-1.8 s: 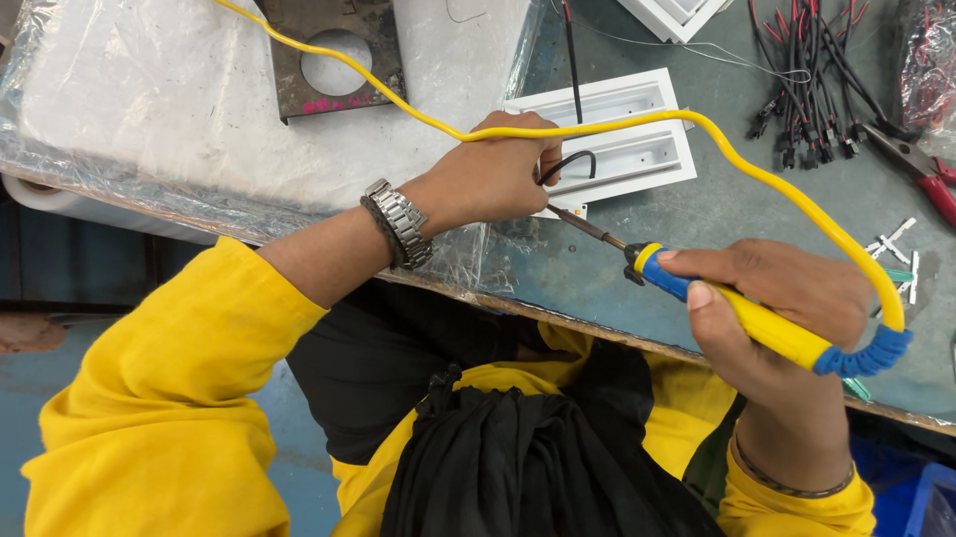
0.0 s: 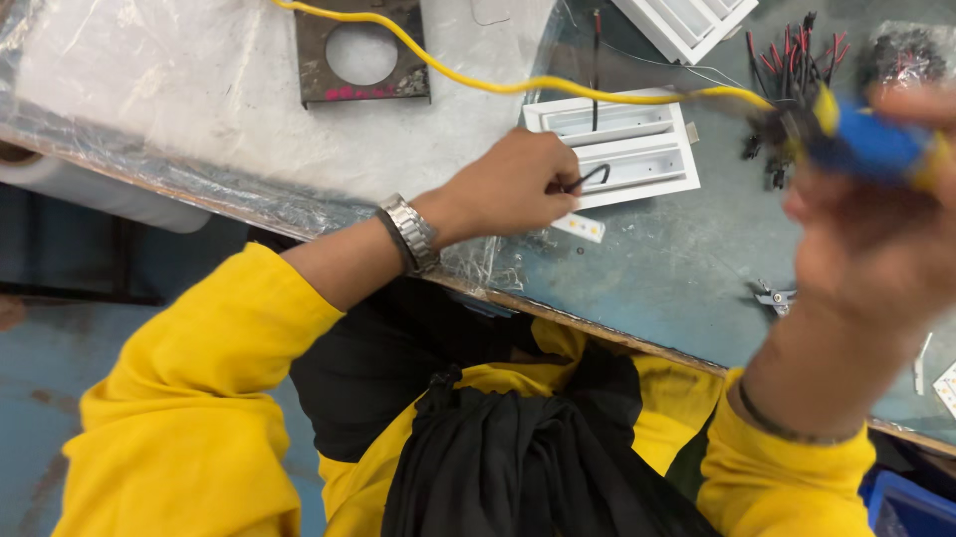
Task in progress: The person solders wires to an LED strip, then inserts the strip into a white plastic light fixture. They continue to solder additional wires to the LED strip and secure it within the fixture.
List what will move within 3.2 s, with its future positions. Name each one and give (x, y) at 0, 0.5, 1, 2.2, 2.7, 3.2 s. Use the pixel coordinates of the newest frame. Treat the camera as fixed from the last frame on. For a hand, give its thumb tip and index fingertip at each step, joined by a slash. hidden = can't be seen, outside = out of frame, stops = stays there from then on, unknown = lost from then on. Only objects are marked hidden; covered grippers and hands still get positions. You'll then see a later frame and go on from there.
yellow and blue soldering iron: (863, 142) hidden hidden outside stops
white plastic light fixture: (612, 148) (612, 148) (612, 148) (597, 176) (606, 183) (604, 171)
white LED strip with black lead: (574, 225) (603, 243) (614, 257) (557, 288) (567, 304) (594, 287)
black wire with red tip: (595, 75) (595, 75) (595, 75) (619, 139) (624, 173) (584, 137)
left hand: (570, 201)/(561, 198) (614, 217)/(594, 219) (616, 240)/(598, 240) (626, 142)/(628, 127) (621, 177)/(622, 170) (591, 140)/(586, 134)

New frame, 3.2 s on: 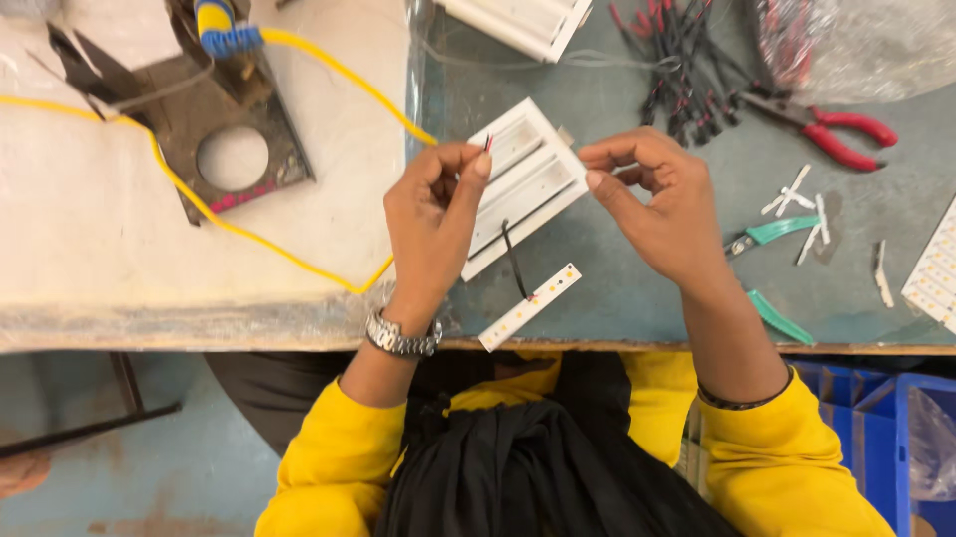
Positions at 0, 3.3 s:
white plastic light fixture: (508, 186) (552, 202)
white LED strip with black lead: (529, 306) (468, 159)
black wire with red tip: (481, 158) (570, 246)
left hand: (484, 164)/(480, 157) (568, 253)/(579, 241)

